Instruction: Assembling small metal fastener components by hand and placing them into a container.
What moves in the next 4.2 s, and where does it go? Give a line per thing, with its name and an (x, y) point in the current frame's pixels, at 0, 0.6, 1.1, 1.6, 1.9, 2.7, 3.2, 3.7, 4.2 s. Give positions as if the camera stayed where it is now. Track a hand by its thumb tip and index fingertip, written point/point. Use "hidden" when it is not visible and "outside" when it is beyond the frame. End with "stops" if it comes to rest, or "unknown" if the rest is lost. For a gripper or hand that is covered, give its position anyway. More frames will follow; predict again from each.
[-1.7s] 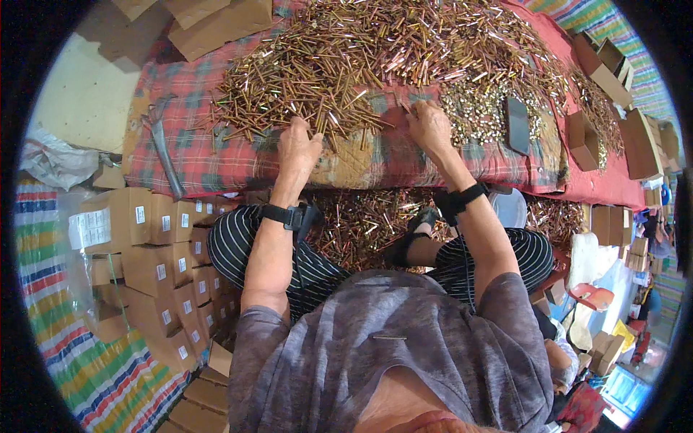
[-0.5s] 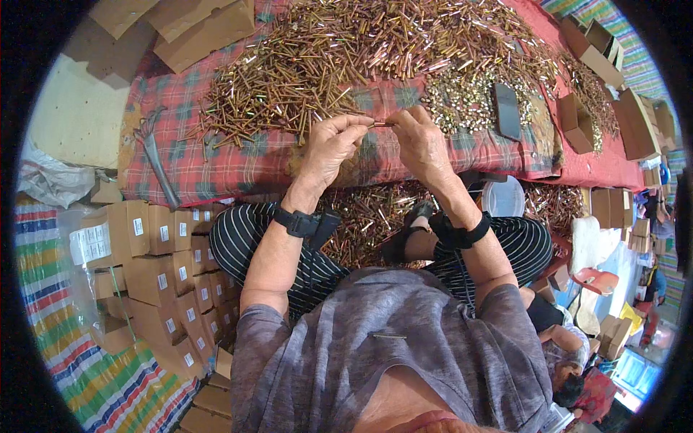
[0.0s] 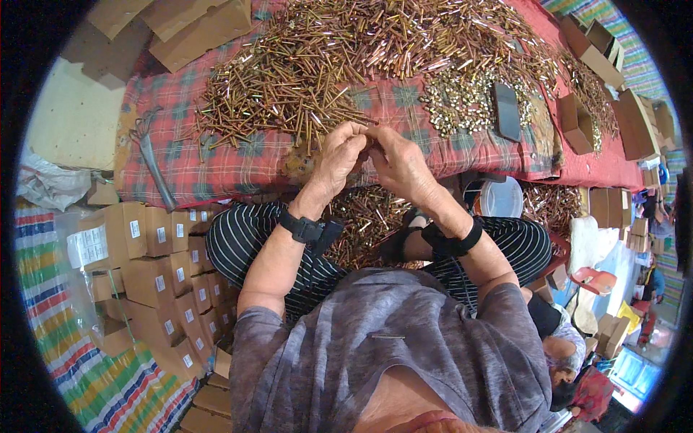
left hand: (364, 132)/(372, 133) (361, 125)/(367, 124) (360, 129)/(364, 128) (362, 134)/(363, 135) (364, 136)/(364, 140) (353, 144)/(348, 140) (332, 132)/(315, 123) (332, 127)/(323, 122) (322, 120)/(321, 117)
right hand: (376, 149)/(374, 136) (419, 100)/(419, 95) (382, 130)/(379, 124) (379, 135)/(383, 138) (380, 132)/(381, 145) (384, 126)/(395, 138) (367, 121)/(374, 113) (375, 102)/(373, 90) (360, 82)/(361, 73)

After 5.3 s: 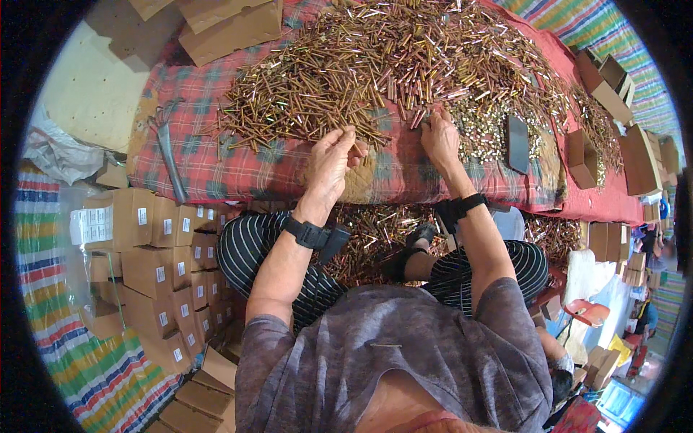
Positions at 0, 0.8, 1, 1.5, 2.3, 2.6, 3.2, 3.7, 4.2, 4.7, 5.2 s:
brass-colored bolt: (351, 134) (377, 135) (377, 135) (384, 141) (381, 152) (386, 149) hidden hidden hidden hidden hidden
left hand: (350, 131)/(357, 131) (365, 138)/(373, 132) (363, 138)/(371, 131) (375, 146)/(382, 141) (375, 153)/(379, 153) (382, 150)/(382, 150) (395, 148)/(393, 152) (378, 133)/(374, 141) (376, 156)/(369, 167) (390, 196)/(385, 213) (394, 218)/(382, 228)
right hand: (426, 124)/(431, 116) (399, 136)/(395, 116) (394, 144)/(392, 118) (397, 135)/(407, 120) (386, 157)/(387, 156) (429, 130)/(431, 127) (444, 122)/(447, 110) (397, 127)/(388, 122) (388, 151)/(376, 142) (414, 191)/(405, 179) (413, 207)/(404, 194)

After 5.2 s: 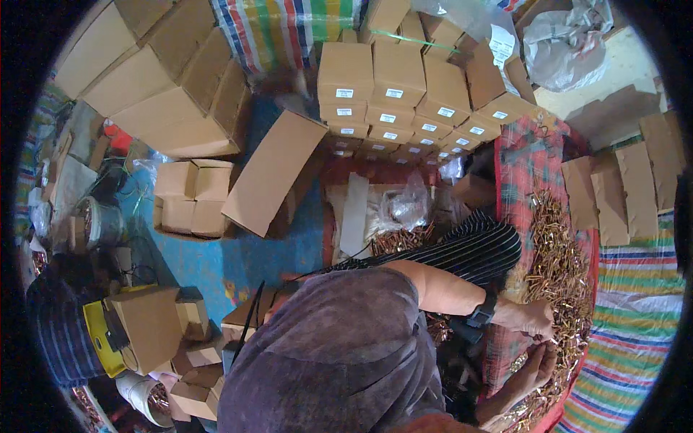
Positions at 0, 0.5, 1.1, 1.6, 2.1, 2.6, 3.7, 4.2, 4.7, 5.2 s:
copper-colored metal sleeve: hidden hidden hidden hidden hidden hidden (526, 332) (543, 331) hidden hidden
left hand: (546, 339)/(538, 335) (535, 349)/(534, 344) (551, 336)/(550, 336) (530, 338)/(530, 340) (520, 299)/(523, 302) (524, 307)/(527, 306) (535, 310)/(536, 305) (542, 310)/(541, 309) (539, 314)/(535, 316) (540, 314)/(538, 314)
right hand: (546, 347)/(546, 340) (545, 352)/(527, 356) (555, 344)/(547, 342) (535, 338)/(518, 346) (525, 331)/(521, 334) (514, 313)/(515, 315) (521, 329)/(528, 333) (543, 329)/(543, 328) (534, 330)/(534, 328) (530, 341)/(534, 338)

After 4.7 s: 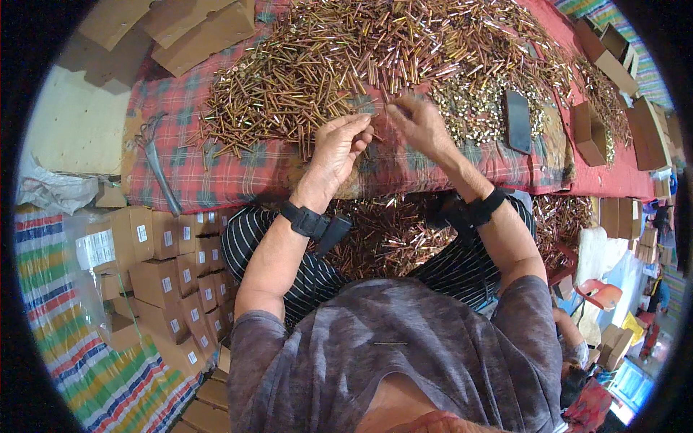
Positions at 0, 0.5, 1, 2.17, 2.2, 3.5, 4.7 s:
right hand: (397, 110)/(396, 104) (419, 101)/(416, 93) (385, 119)/(381, 111) (383, 118)/(385, 124) (382, 118)/(387, 120) (408, 119)/(409, 101) (375, 118)/(390, 102)

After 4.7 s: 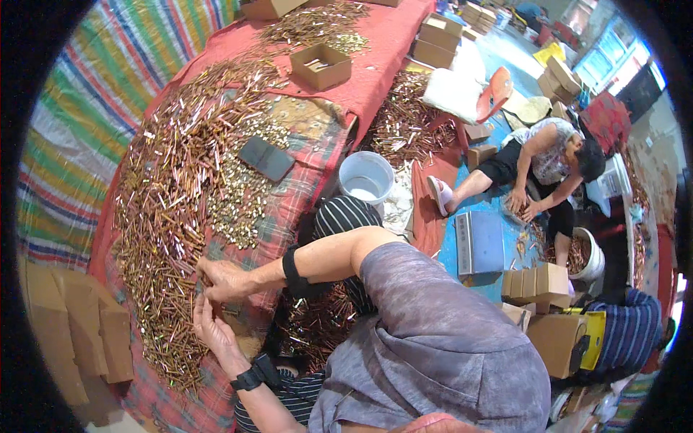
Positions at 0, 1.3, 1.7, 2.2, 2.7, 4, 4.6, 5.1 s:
copper-colored metal sleeve: hidden hidden hidden hidden hidden (201, 262) (207, 283) (210, 283)
right hand: (208, 294)/(203, 274) (229, 249)/(227, 243) (232, 241)/(227, 238) (211, 283)/(211, 283) (216, 293)/(222, 288) (208, 265)/(199, 254) (213, 280)/(204, 280) (212, 275)/(206, 277)

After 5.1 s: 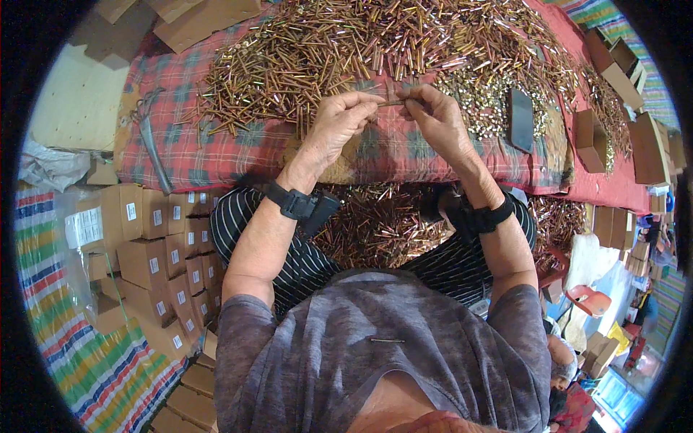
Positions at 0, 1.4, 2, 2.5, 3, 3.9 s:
left hand: (375, 104)/(382, 102) (375, 105)/(378, 107) (371, 107)/(374, 107) (376, 113)/(379, 111) (376, 115)/(378, 114) (328, 123)/(319, 121)
right hand: (407, 103)/(399, 95) (393, 107)/(392, 101) (390, 102)/(386, 104) (389, 112)/(390, 116) (386, 114)/(389, 118) (383, 101)/(389, 97)

